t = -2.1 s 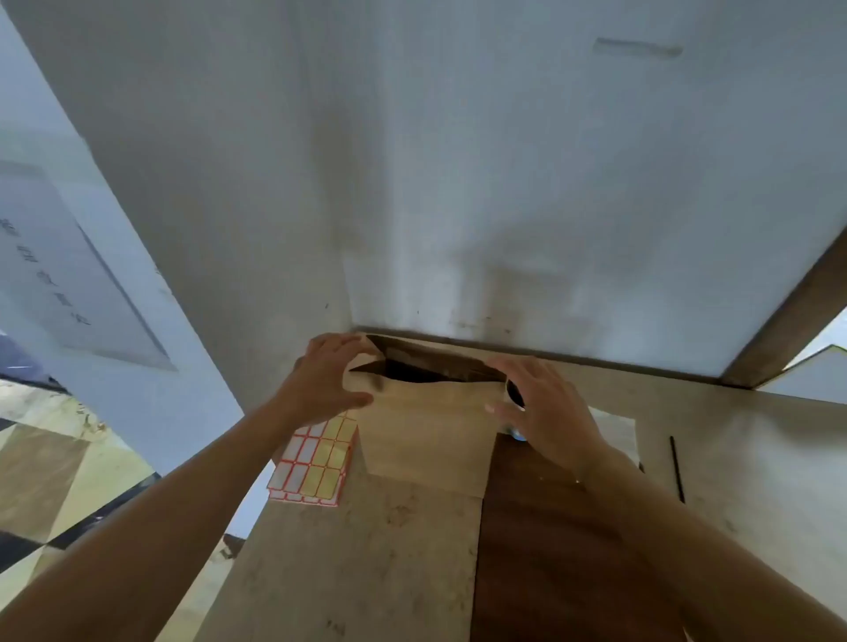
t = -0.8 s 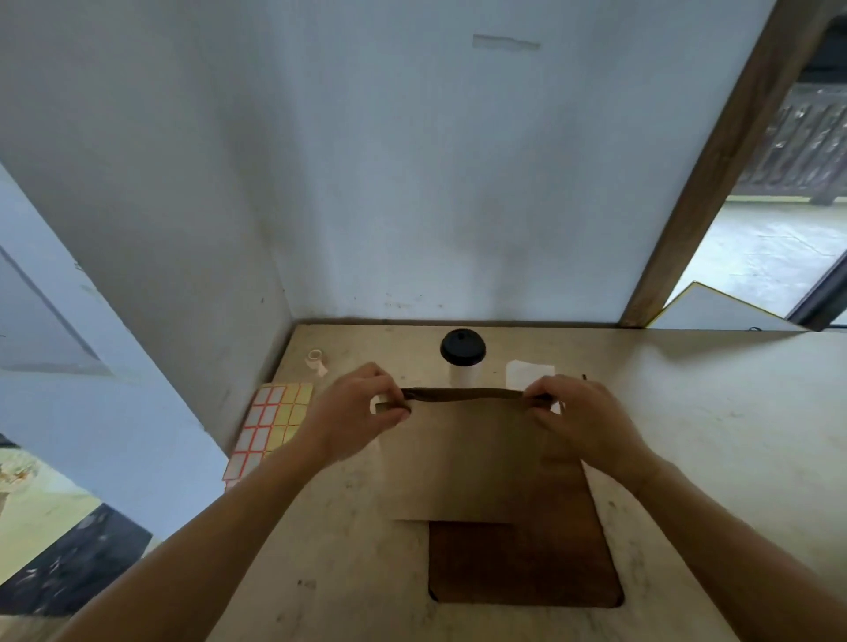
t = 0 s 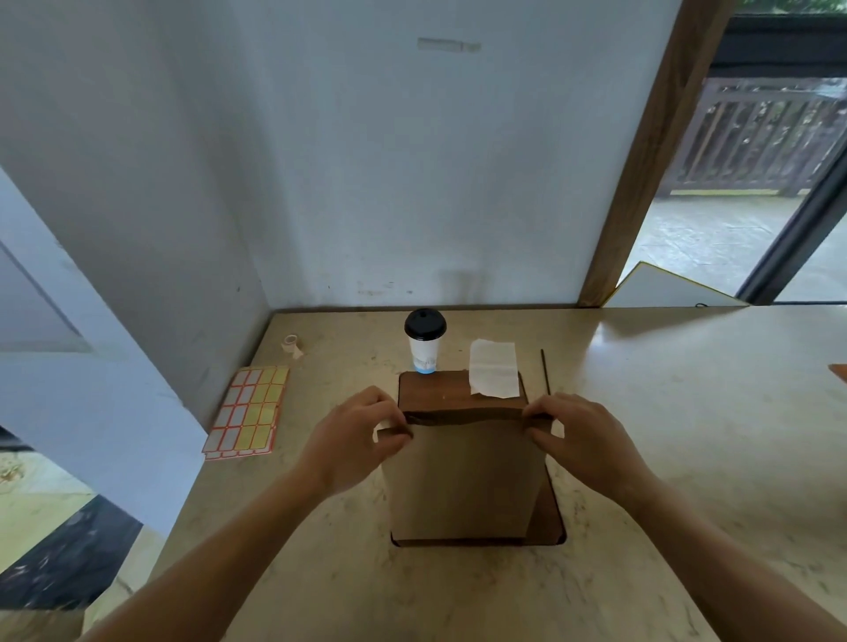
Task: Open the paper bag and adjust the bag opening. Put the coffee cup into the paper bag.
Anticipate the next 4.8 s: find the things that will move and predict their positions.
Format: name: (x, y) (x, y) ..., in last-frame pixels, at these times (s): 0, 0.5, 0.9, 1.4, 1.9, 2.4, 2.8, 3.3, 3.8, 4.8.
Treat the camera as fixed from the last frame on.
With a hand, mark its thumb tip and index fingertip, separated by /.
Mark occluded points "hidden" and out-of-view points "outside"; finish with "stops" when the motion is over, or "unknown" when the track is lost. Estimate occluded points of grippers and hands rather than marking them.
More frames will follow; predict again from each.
brown paper bag: (463, 477) (463, 472) (463, 473) (465, 456) (460, 454) (456, 440) (465, 429) stops
white coffee cup with black lid: (425, 340) (425, 340) (425, 340) (425, 340) (425, 340) (425, 340) (425, 340) (425, 340) (420, 341) (447, 294)
left hand: (409, 436)/(408, 429) (433, 410)/(437, 402) (447, 420)/(450, 417) (418, 472)/(435, 408) (425, 463)/(440, 417) (418, 461)/(442, 376) (421, 455)/(442, 379) (419, 453)/(442, 376) (401, 450)/(431, 374) (412, 450)/(424, 385)
right hand: (528, 427)/(521, 414) (498, 411)/(493, 407) (468, 412)/(454, 413) (492, 477)/(463, 404) (477, 489)/(455, 387) (467, 455)/(445, 382) (448, 373)/(443, 353) (430, 330)/(429, 292) (426, 352)/(411, 312) (449, 307)/(444, 252)

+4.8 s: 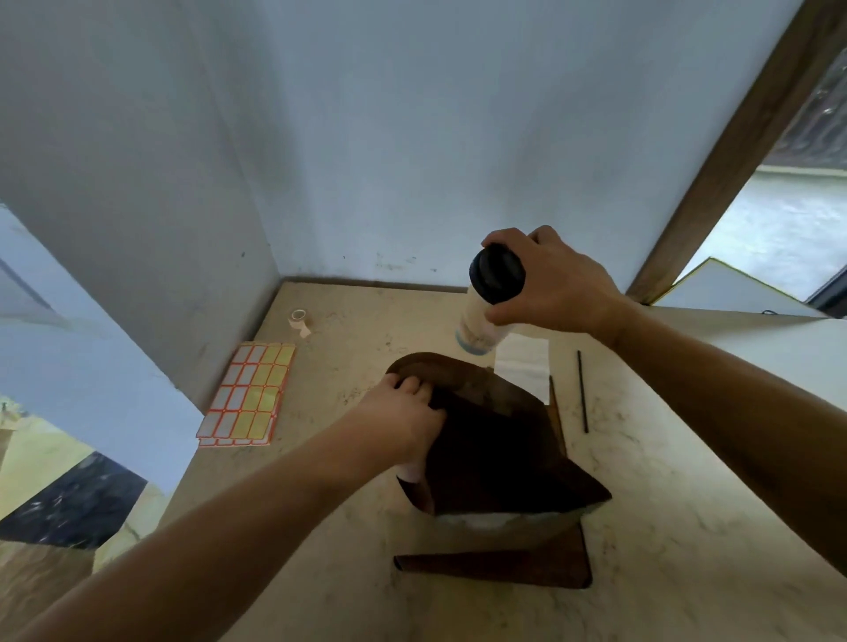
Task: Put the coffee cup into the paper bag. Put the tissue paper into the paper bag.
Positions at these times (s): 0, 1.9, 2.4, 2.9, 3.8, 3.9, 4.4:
brown paper bag: (492, 461) (476, 491) (471, 495) (465, 499) (476, 487) (472, 484) (480, 474)
left hand: (428, 489)/(447, 403) (429, 518)/(463, 388) unknown
right hand: (490, 319)/(489, 245) (433, 501)/(407, 445) (435, 482)/(434, 467) (422, 502)/(408, 446) (510, 488)/(499, 391) (509, 476)/(505, 391) (557, 348)/(557, 335)

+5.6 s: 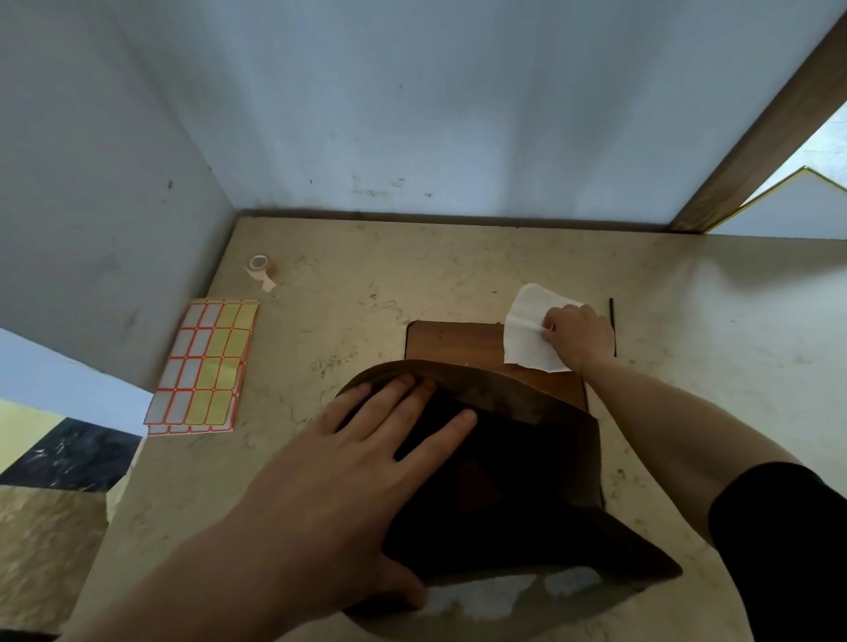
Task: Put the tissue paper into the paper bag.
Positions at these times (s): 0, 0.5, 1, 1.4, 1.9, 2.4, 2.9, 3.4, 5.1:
brown paper bag: (496, 510) (497, 511) (493, 517) (476, 555) (476, 555) (476, 555) (476, 555) (476, 555) (489, 525)
white tissue paper: (536, 328) (539, 337) (552, 325) (539, 309) (487, 341) (475, 387) (448, 501) (481, 519) hidden
left hand: (442, 592)/(476, 410) (447, 590)/(489, 418) (455, 544)/(492, 425) (486, 320)/(458, 252) (444, 297)/(438, 277) (417, 336)/(414, 329) (407, 424)/(441, 433) (468, 504)/(487, 471) unknown
right hand: (551, 324)/(549, 327) (555, 322)/(559, 318) (564, 296)/(563, 294) (556, 267)/(557, 261) (532, 309)/(532, 281) (530, 389)/(545, 332) (506, 472)/(487, 462) (525, 513)/(493, 476) (529, 567)/(488, 392)

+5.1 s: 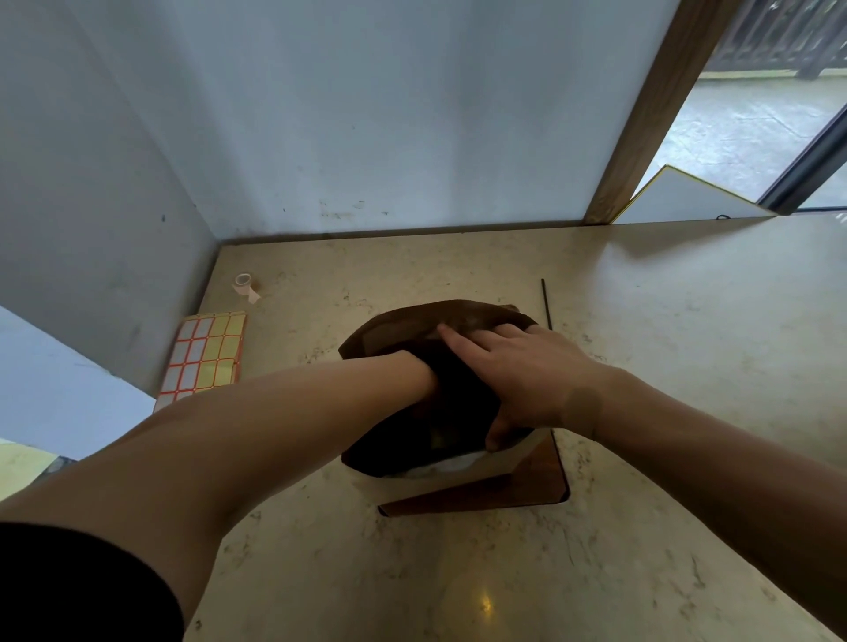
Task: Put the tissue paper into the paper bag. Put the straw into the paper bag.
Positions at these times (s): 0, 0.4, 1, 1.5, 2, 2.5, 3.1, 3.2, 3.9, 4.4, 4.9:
brown paper bag: (447, 410) (442, 412) (434, 424) (439, 425) (459, 408) (452, 387) (452, 390) (451, 396) (436, 432) (428, 432) (429, 427)
thin black straw: (547, 304) (547, 304) (547, 304) (547, 304) (547, 304) (547, 304) (502, 253) (503, 231) (447, 269) hidden hidden
right hand: (480, 437)/(435, 315) (476, 437)/(432, 317) (454, 442)/(429, 320) (452, 431)/(428, 318) (513, 260)/(509, 247) (542, 333)/(544, 324) (526, 341)/(535, 311) (521, 327)/(535, 289) (436, 336)/(435, 322) (429, 389)/(429, 385) (445, 409)/(442, 400)

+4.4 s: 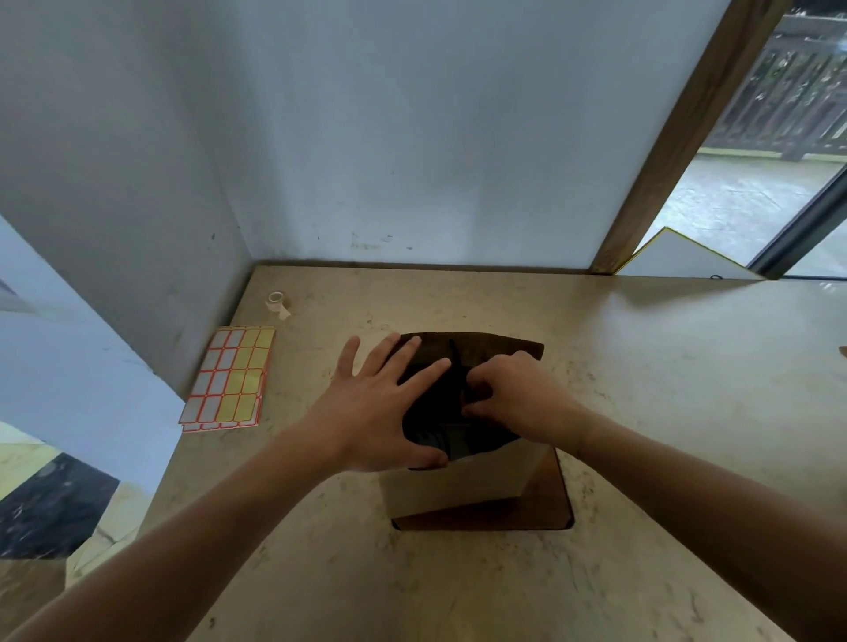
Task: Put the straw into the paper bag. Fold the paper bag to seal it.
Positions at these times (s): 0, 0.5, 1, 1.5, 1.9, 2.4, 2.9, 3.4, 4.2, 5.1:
brown paper bag: (461, 437) (462, 433) (461, 431) (458, 430) (460, 430) (476, 439) (472, 446) (461, 452) (467, 454) (454, 464)
left hand: (445, 452)/(448, 351) (447, 451)/(451, 351) (448, 448)/(452, 350) (444, 442)/(448, 347) (440, 445)/(445, 348) (443, 441)/(442, 350) (418, 467)/(416, 344) (400, 430)/(397, 356) (396, 392)/(408, 384) (401, 435)/(403, 410)
right hand: (461, 401)/(459, 398) (470, 422)/(467, 415) (453, 448)/(449, 441) (440, 421)/(430, 405) (445, 421)/(432, 410) (501, 373)/(498, 306) (527, 440)/(502, 344) (523, 402)/(512, 390) (522, 398)/(525, 405) (460, 422)/(451, 410)

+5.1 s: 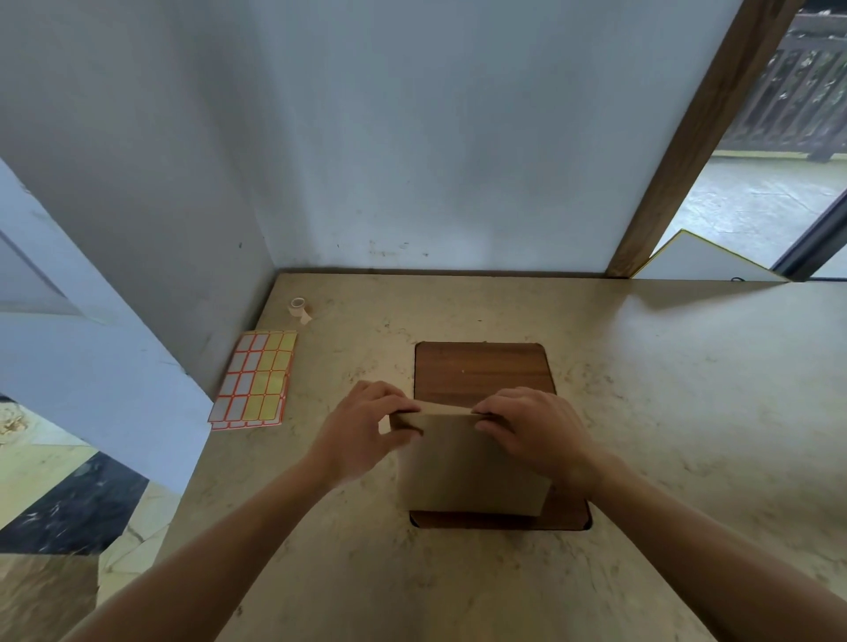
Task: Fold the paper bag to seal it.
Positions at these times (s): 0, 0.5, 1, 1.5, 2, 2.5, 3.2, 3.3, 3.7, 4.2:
brown paper bag: (470, 459) (461, 461) (446, 458) (446, 453) (458, 459) (444, 457) (464, 462) (464, 461) (450, 458) (461, 466)
left hand: (418, 431)/(421, 407) (404, 419)/(410, 402) (413, 407)/(422, 392) (412, 398)/(422, 397) (404, 430)/(407, 429) (411, 407)/(421, 402) (401, 436)/(404, 437) (401, 437)/(405, 437) (392, 456)/(395, 451) (398, 504)/(402, 498)
right hand: (475, 418)/(467, 407) (423, 411)/(422, 411) (423, 422)/(419, 407) (407, 412)/(415, 413) (406, 418)/(413, 421) (408, 421)/(410, 419) (409, 426)/(410, 426) (407, 426)/(410, 426) (407, 415)/(415, 416) (411, 425)/(419, 424)

